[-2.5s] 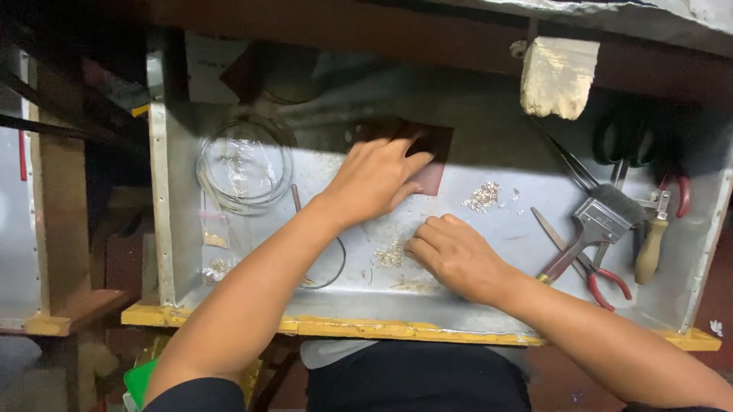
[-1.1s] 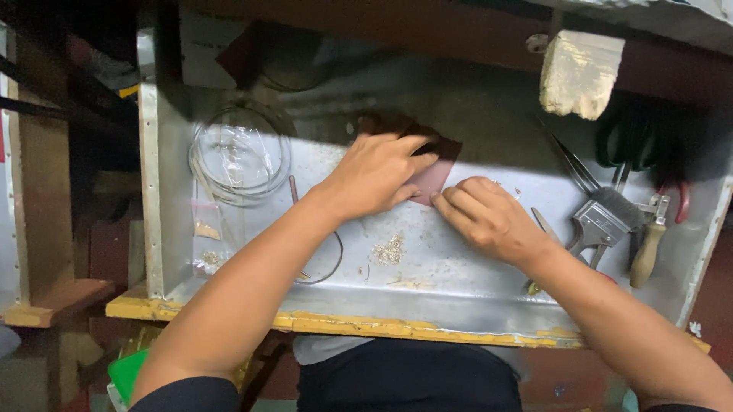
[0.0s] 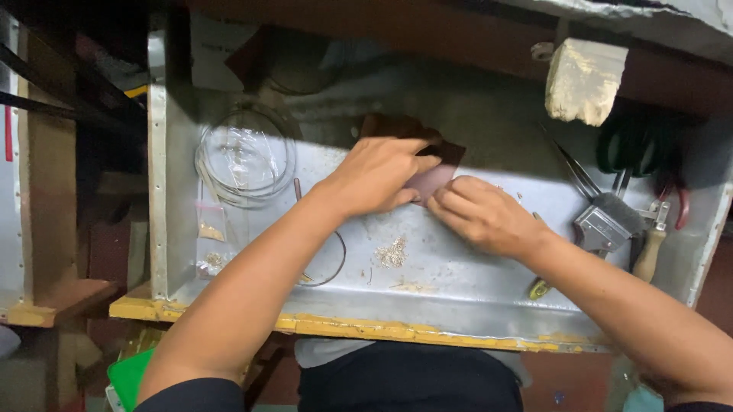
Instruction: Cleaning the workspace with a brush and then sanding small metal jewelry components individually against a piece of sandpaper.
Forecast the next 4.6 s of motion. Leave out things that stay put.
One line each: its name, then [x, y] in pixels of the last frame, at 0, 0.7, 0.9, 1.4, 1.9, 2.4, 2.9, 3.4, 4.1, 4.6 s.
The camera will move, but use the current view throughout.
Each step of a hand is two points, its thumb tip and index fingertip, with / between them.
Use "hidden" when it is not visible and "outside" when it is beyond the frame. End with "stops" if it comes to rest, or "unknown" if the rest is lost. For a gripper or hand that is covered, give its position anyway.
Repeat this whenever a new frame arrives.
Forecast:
right hand: [437, 213]/[433, 206] [464, 171]/[460, 165] [447, 190]/[446, 188] [442, 183]/[447, 185] [454, 174]/[456, 170] [444, 177]/[449, 177] [445, 186]/[449, 186] [447, 184]/[448, 187] [460, 185]/[463, 186] [445, 182]/[449, 188]

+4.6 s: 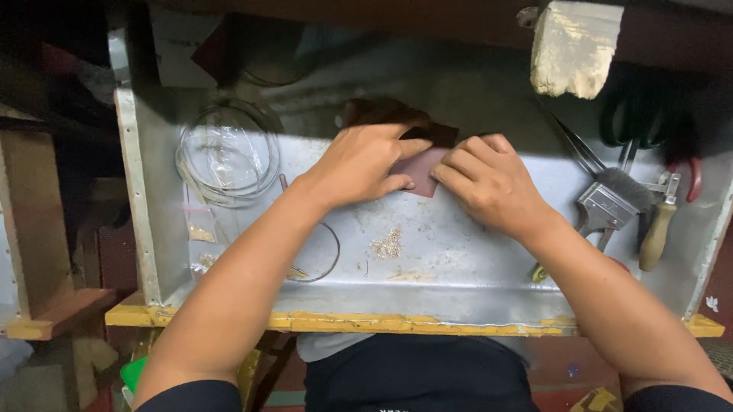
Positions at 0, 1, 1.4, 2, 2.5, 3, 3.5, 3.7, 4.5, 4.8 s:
right hand: [435, 168]/[440, 174] [435, 167]/[436, 171] [435, 166]/[439, 169] [436, 173]/[437, 175] [437, 187]/[432, 178] [436, 189]/[427, 185] [429, 202]/[427, 195] [459, 168]/[455, 160] [476, 154]/[464, 148] [451, 165]/[450, 157]

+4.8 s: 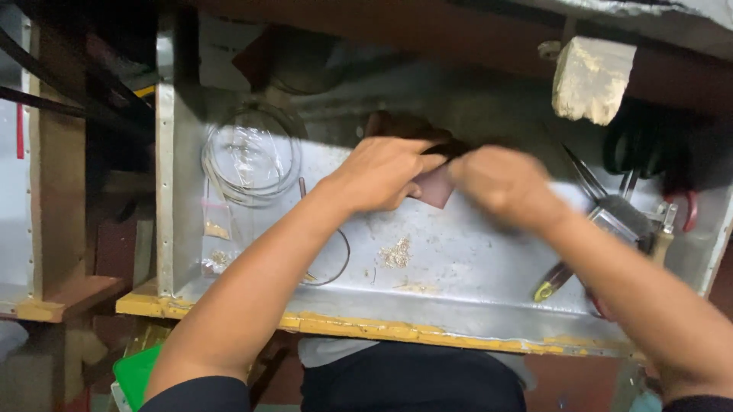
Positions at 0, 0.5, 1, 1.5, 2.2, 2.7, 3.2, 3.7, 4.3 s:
right hand: [462, 181]/[462, 174] [475, 175]/[462, 160] [468, 178]/[461, 167] [428, 228]/[428, 222] [459, 209]/[463, 206] [521, 204]/[517, 219] [531, 190]/[534, 193] [411, 243]/[415, 242] [452, 183]/[456, 183]

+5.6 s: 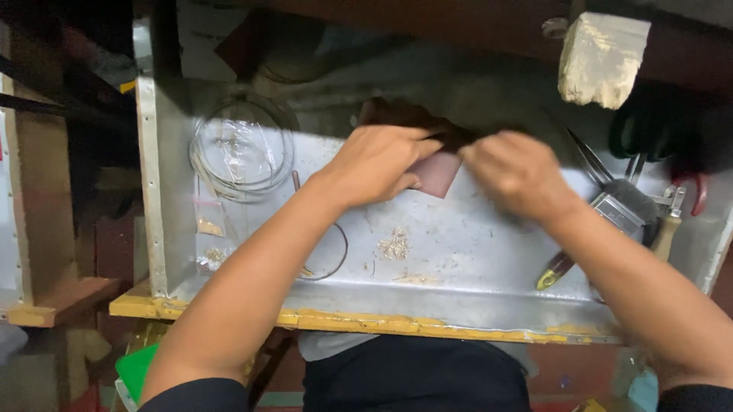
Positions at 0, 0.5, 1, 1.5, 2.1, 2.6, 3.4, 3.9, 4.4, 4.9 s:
left hand: [418, 184]/[437, 147] [416, 186]/[431, 149] [412, 178]/[421, 156] [411, 179]/[423, 155] [411, 179]/[423, 154] [413, 181]/[424, 154] [413, 180]/[427, 151] [413, 180]/[428, 150] [411, 181]/[430, 151] [412, 179]/[434, 152]
right hand: [465, 163]/[470, 162] [441, 191]/[438, 188] [423, 204]/[423, 196] [447, 174]/[449, 170] [430, 206]/[427, 202] [441, 187]/[443, 186] [454, 190]/[456, 190] [447, 194]/[446, 192] [460, 184]/[462, 184] [445, 205]/[444, 201]

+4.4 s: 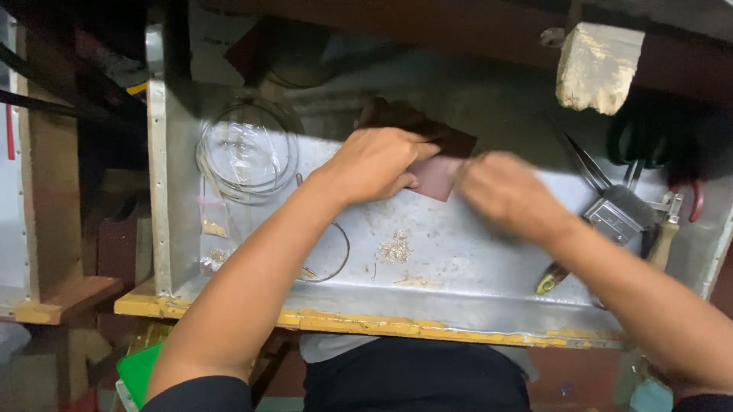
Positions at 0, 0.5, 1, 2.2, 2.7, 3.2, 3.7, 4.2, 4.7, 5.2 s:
right hand: [461, 187]/[463, 188] [447, 207]/[445, 204] [439, 211]/[435, 209] [453, 179]/[459, 179] [466, 168]/[467, 168] [516, 179]/[519, 186] [416, 237]/[418, 235] [442, 186]/[441, 186] [443, 184]/[445, 184] [445, 182]/[445, 179]

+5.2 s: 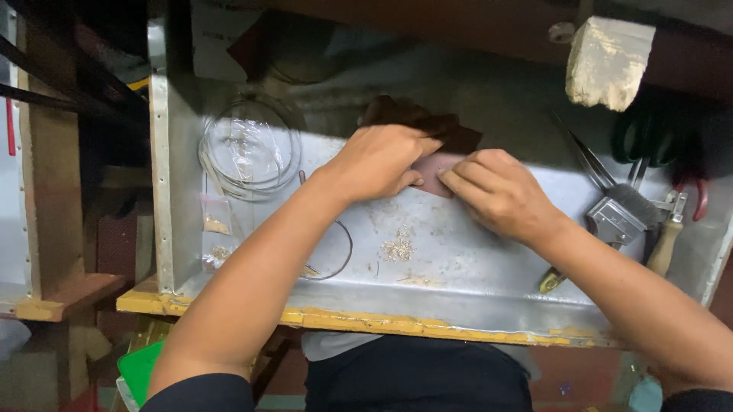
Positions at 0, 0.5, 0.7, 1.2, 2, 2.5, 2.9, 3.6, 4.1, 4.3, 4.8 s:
right hand: [449, 181]/[449, 178] [450, 171]/[449, 171] [447, 175]/[448, 172] [457, 168]/[454, 167] [432, 189]/[435, 185] [457, 170]/[457, 168] [434, 177]/[440, 180] [439, 180]/[443, 181] [442, 184]/[444, 186] [441, 185]/[444, 183] [440, 193]/[441, 189]

